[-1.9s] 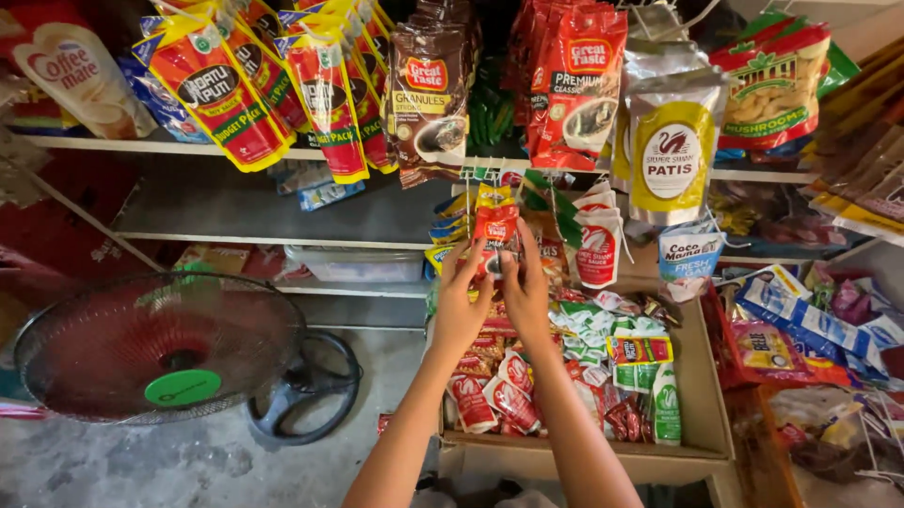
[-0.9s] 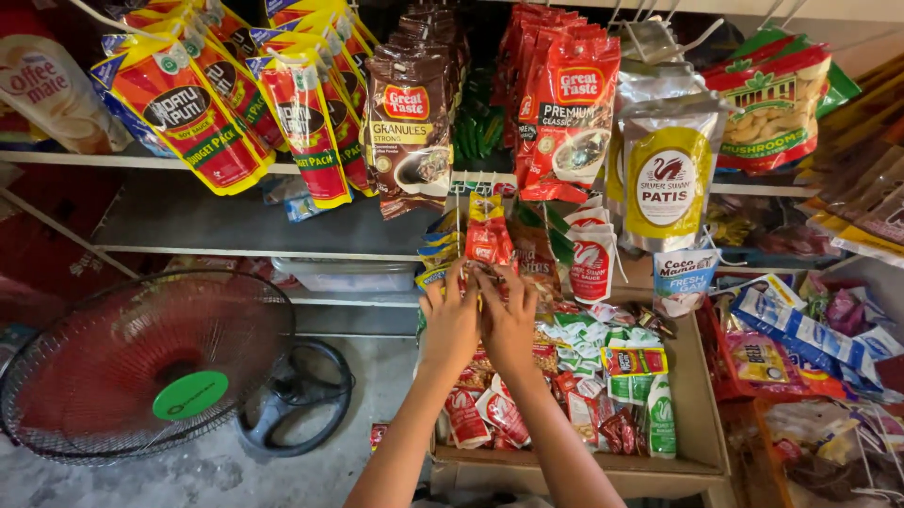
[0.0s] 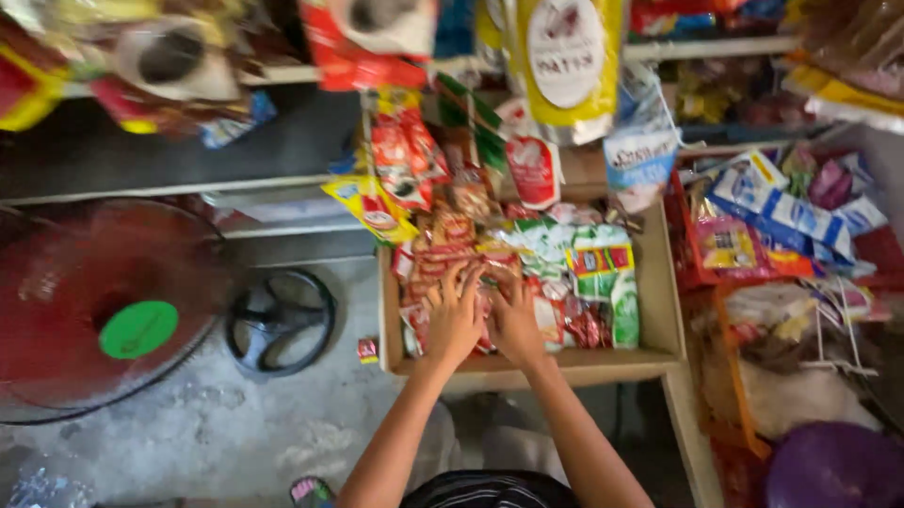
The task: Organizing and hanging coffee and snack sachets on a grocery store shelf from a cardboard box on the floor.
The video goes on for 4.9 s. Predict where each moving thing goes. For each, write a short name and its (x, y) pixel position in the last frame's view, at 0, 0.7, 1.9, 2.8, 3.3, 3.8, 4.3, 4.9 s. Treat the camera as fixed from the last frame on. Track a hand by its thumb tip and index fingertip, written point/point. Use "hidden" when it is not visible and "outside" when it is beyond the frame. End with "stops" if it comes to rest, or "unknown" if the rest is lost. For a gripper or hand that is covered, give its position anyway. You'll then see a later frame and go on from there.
small red Great Taste coffee sachet: hidden (498, 321) (450, 250) (419, 189) (396, 173) stops
small red Great Taste coffee sachet: hidden hidden hidden hidden hidden hidden (511, 284) (500, 315)
left hand: (477, 302)/(478, 266) (495, 365)/(506, 338) (442, 286)/(430, 280) (416, 230)/(402, 217) (482, 311)/(475, 302) (507, 342)/(497, 327) (516, 302)/(497, 291) (488, 326)/(481, 323)
right hand: (488, 314)/(480, 286) (527, 357)/(525, 344) (479, 274)/(482, 255) (449, 218)/(458, 202) (504, 314)/(499, 304) (536, 357)/(525, 341) (535, 326)/(530, 315) (540, 326)/(534, 318)

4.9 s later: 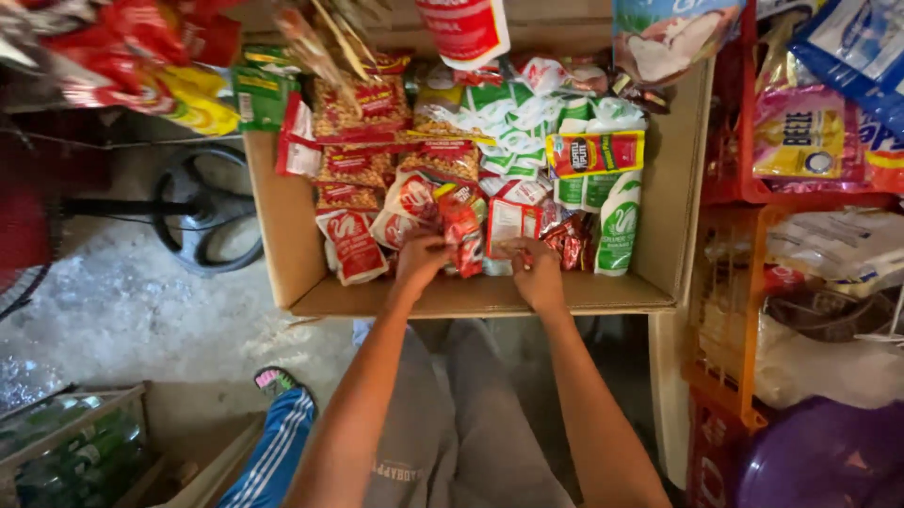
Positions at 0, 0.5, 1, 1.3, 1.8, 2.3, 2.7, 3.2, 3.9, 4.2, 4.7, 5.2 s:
small red Great Taste coffee sachet: (463, 237) (416, 249) (145, 167) outside outside outside outside outside outside outside outside hidden
small red Great Taste coffee sachet: hidden hidden hidden hidden hidden hidden (456, 222) (456, 222) (461, 232) (437, 250) (152, 139) (110, 33)
left hand: (455, 247)/(447, 242) (393, 243)/(400, 221) (234, 190)/(231, 145) (135, 73)/outside (150, 31)/outside (299, 169)/(259, 141) (443, 250)/(439, 239) (461, 276)/(474, 242) (459, 256)/(463, 241) (422, 276)/(430, 259) (221, 212)/(217, 181) (184, 112)/(156, 70)
right hand: (516, 253)/(509, 243) (433, 259)/(455, 223) (295, 177)/(319, 156) (215, 78)/(235, 47) (232, 46)/(263, 15) (369, 172)/(395, 143) (466, 286)/(461, 263) (474, 286)/(466, 273) (485, 253)/(494, 230) (470, 256)/(477, 250) (277, 177)/(289, 162) (247, 96)/(265, 90)

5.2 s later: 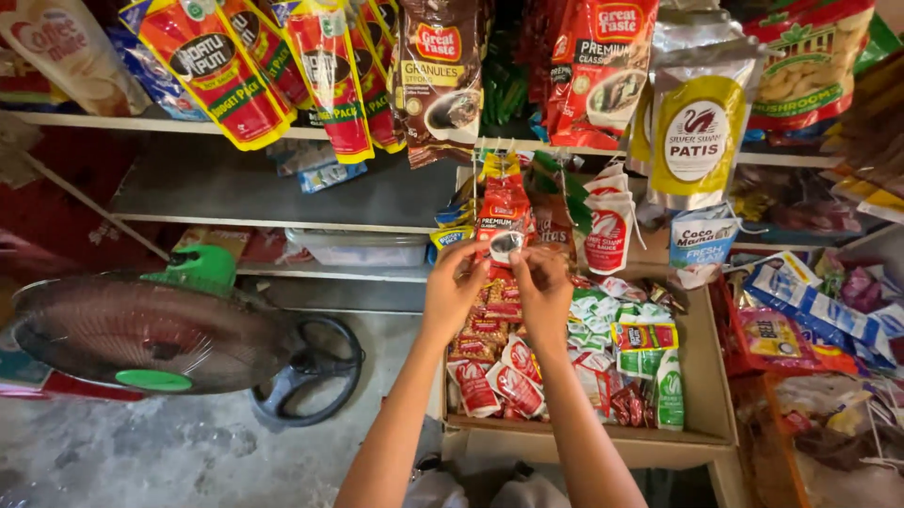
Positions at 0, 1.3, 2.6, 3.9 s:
left hand: (488, 262)/(484, 245) (504, 260)/(486, 242) (496, 286)/(464, 239) (612, 150)/(559, 65)
right hand: (516, 259)/(518, 257) (496, 216)/(498, 207) (562, 239)/(559, 226) (653, 72)/(649, 54)

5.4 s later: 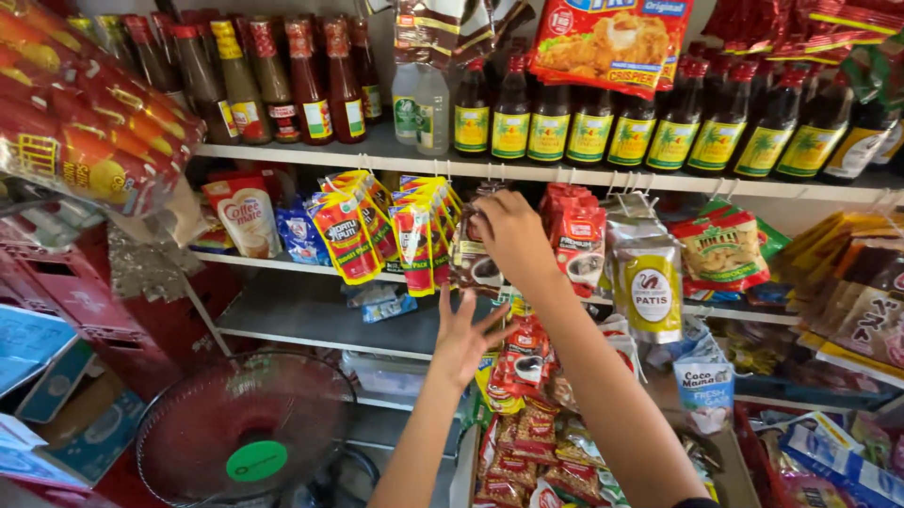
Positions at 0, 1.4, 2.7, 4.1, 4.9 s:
bunch of brown Great Taste Granules coffee packs: (480, 243) (420, 221) (314, 15) (321, 3) outside
left hand: (467, 297)/(446, 284) (425, 296)/(391, 269) (261, 19)/(253, 16) (223, 24)/(246, 38) (496, 141)/(490, 112)
right hand: (480, 220)/(478, 204) (417, 289)/(389, 248) outside outside (556, 51)/(524, 34)

